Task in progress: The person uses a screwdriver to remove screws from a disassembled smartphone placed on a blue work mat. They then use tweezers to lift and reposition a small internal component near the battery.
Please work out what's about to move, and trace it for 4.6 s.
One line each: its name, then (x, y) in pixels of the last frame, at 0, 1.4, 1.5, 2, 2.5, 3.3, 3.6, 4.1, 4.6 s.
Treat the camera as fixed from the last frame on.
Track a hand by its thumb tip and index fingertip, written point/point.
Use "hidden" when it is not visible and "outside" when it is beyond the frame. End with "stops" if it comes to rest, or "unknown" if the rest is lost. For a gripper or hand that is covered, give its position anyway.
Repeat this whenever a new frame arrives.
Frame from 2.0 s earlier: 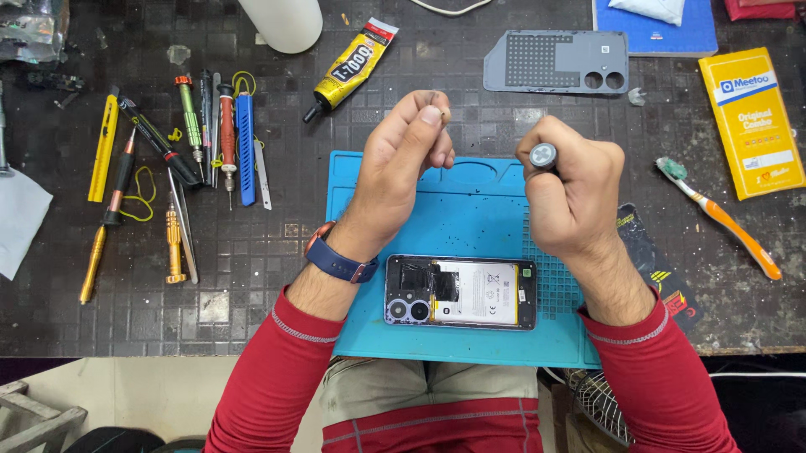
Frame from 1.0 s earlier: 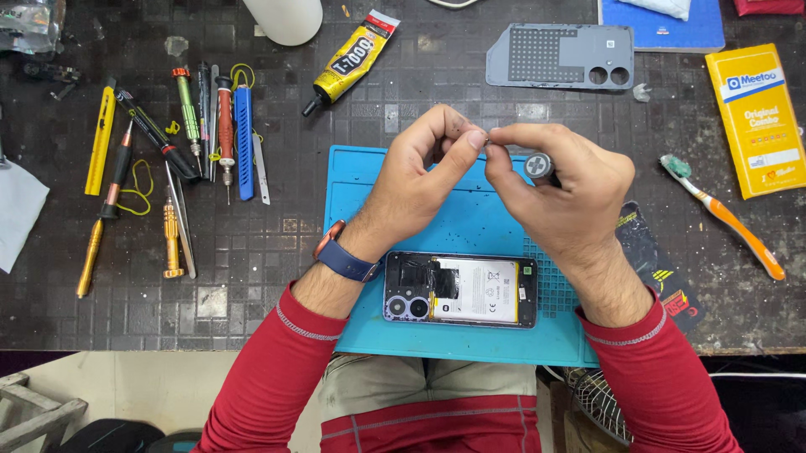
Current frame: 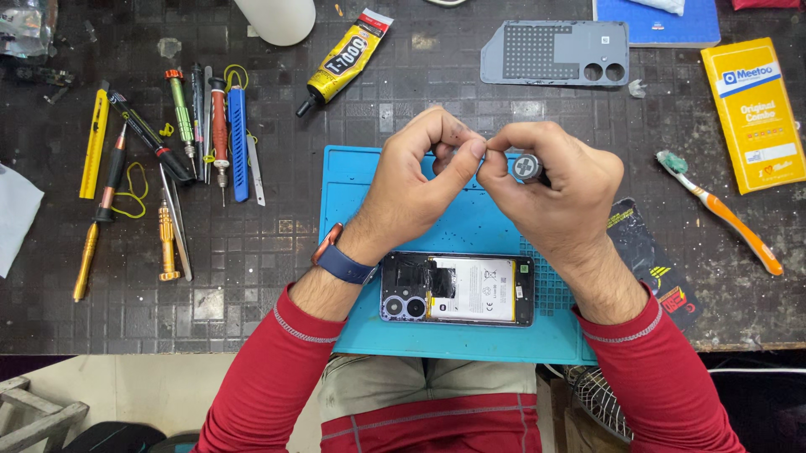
gray metal precision screwdriver: (530, 170) (546, 157) (544, 159) (594, 123) (601, 136) (582, 138) (581, 139) (584, 142) (583, 136)
left hand: (481, 150)/(471, 151) (439, 113)/(461, 122) (438, 117)/(458, 129) (445, 134)/(460, 153) (450, 132)/(470, 144) (461, 135)/(482, 143) stops
right hand: (489, 146)/(505, 143) (539, 158)/(529, 159) (542, 164)/(531, 165) (568, 132)/(565, 130) (558, 127)/(607, 110) (528, 134)/(615, 124) (528, 133)/(609, 129) (527, 134)/(617, 134) (519, 132)/(617, 119)

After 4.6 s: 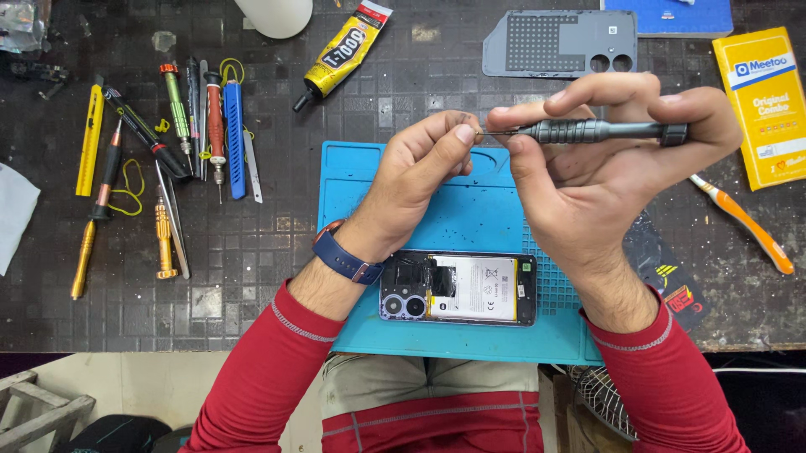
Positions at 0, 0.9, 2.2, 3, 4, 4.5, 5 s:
left hand: (465, 131)/(486, 134) (415, 101)/(471, 126) (413, 85)/(448, 108) stops
right hand: (522, 126)/(625, 114) (523, 135)/(641, 80) (417, 328)/(378, 314) (417, 334)/(382, 327) (438, 372)/(392, 356) (441, 352)/(395, 349) (420, 345)/(369, 349)

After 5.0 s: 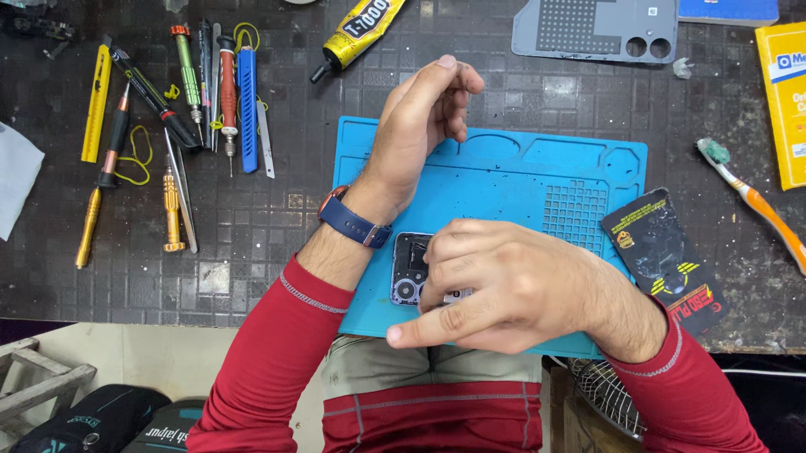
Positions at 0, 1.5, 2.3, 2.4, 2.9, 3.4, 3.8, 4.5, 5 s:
gray metal precision screwdriver: hidden hidden hidden hidden (529, 127) (477, 98) (456, 86) (436, 62) (441, 51)
left hand: (445, 59)/(479, 90) (441, 64)/(473, 94) (439, 62)/(470, 94) (439, 63)/(469, 93) (435, 57)/(468, 86) (478, 100)/(485, 74) (460, 104)/(460, 62) (446, 81)/(440, 34) (454, 92)/(452, 64)
right hand: (439, 335)/(390, 337) (435, 345)/(386, 356) (436, 319)/(370, 311) (431, 311)/(367, 295) (530, 123)/(564, 43) (513, 130)/(504, 85) (545, 95)/(551, 72) (588, 75)/(595, 61) (586, 73)/(593, 65)

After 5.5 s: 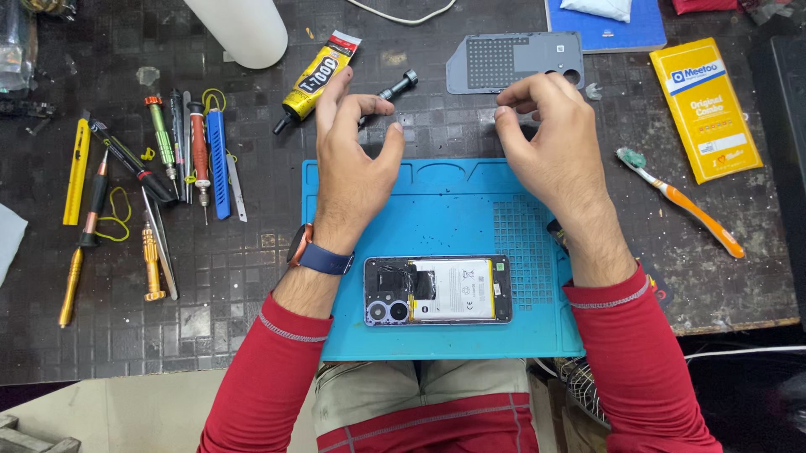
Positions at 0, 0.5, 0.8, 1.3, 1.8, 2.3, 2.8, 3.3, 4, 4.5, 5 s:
silver metal tweezers: (188, 143) (188, 143) (188, 143) (188, 143) (188, 143) (192, 132) (132, 96) (162, 93) (431, 167) (593, 96) (578, 269)
left hand: (394, 128)/(387, 113) (350, 110)/(325, 84) (274, 106)/(213, 80) (210, 133)/(196, 131) (183, 137)/(189, 130) (204, 144)/(184, 141) (130, 86)/(145, 84) (151, 101)/(177, 119) (426, 172)/(434, 195) (406, 127)/(412, 130) (468, 207)/(457, 191)
right hand: (503, 108)/(507, 101) (499, 115)/(505, 107) (493, 116)/(501, 108) (494, 116)/(499, 110) (494, 117)/(500, 107) (496, 119)/(499, 111) (495, 115)/(498, 109) (494, 113)/(496, 107) (422, 224)/(413, 218) (567, 102)/(596, 90) (544, 268)/(547, 254)

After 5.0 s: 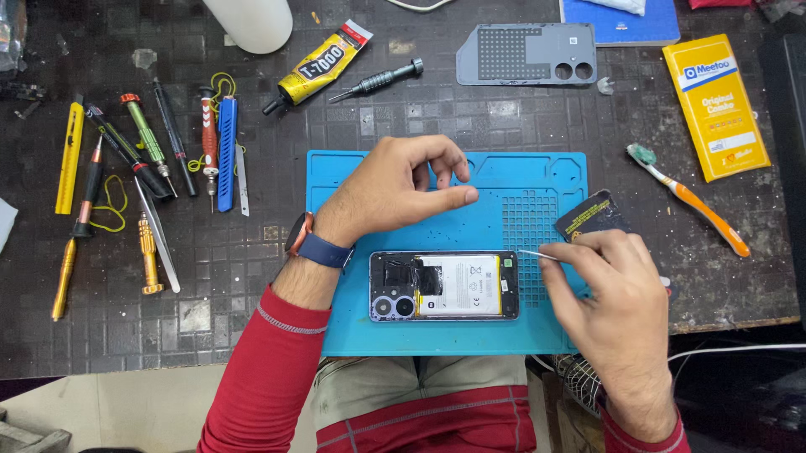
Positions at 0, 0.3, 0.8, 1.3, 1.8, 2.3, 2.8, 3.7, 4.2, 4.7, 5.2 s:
opened smartphone with exposed battery: (443, 286) (443, 286) (445, 286) (444, 283) (451, 291) (453, 291) (453, 277) (421, 279) (424, 278) (419, 277) (416, 276)
silver metal tweezers: (582, 264) (561, 262) (573, 252) (563, 250) (545, 269) (546, 276) (539, 295) (508, 328) (518, 337) (512, 330) (511, 324)
left hand: (470, 199)/(459, 183) (458, 251)/(453, 225) (453, 280)/(454, 250) (453, 278)/(454, 246) (465, 240)/(461, 224) (456, 342)/(480, 244) (419, 317)/(500, 289) (441, 282)/(458, 302) (446, 239)/(461, 248) stops
right hand: (545, 262)/(549, 248) (534, 265)/(536, 251) (528, 261)/(526, 248) (518, 259)/(516, 248) (503, 319)/(527, 235) (542, 294)/(534, 260) (560, 307)/(542, 288) (514, 341)/(505, 321) (514, 348)/(517, 330) (510, 341)/(516, 322) (515, 337)/(516, 315)

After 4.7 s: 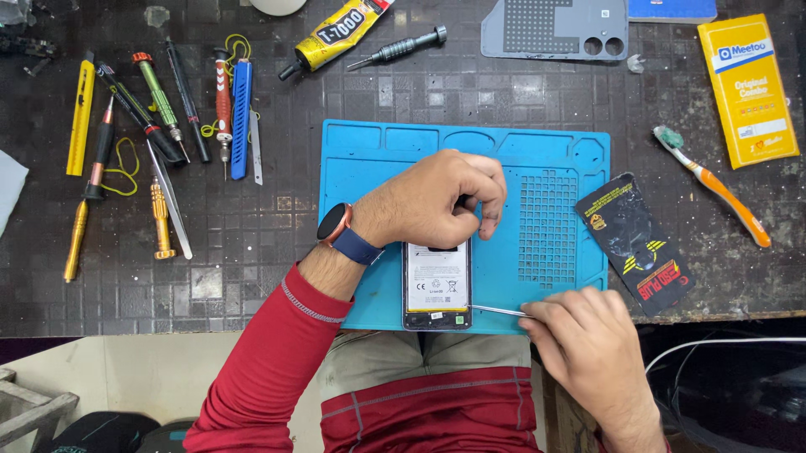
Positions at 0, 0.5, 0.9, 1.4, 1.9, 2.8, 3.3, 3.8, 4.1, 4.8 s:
silver metal tweezers: (526, 315) (526, 309) (526, 309) (527, 313) (526, 320) (562, 256) (549, 258) (575, 275) (621, 305) (510, 334)
left hand: (463, 218)/(478, 228) (464, 217)/(478, 227) (462, 216)/(478, 226) (462, 218)/(477, 226) (466, 214)/(477, 219) (507, 237)/(508, 222) (491, 239)/(481, 233) (475, 210)/(478, 200) (459, 161)/(452, 159) (447, 174)/(423, 174)
right hand: (523, 326)/(531, 307) (528, 322)/(531, 300) (523, 320)/(534, 304) (522, 322)/(531, 300) (518, 330)/(524, 304) (553, 257)/(563, 244) (550, 264)/(554, 252) (583, 279)/(589, 280) (616, 301)/(631, 299) (505, 336)/(517, 330)

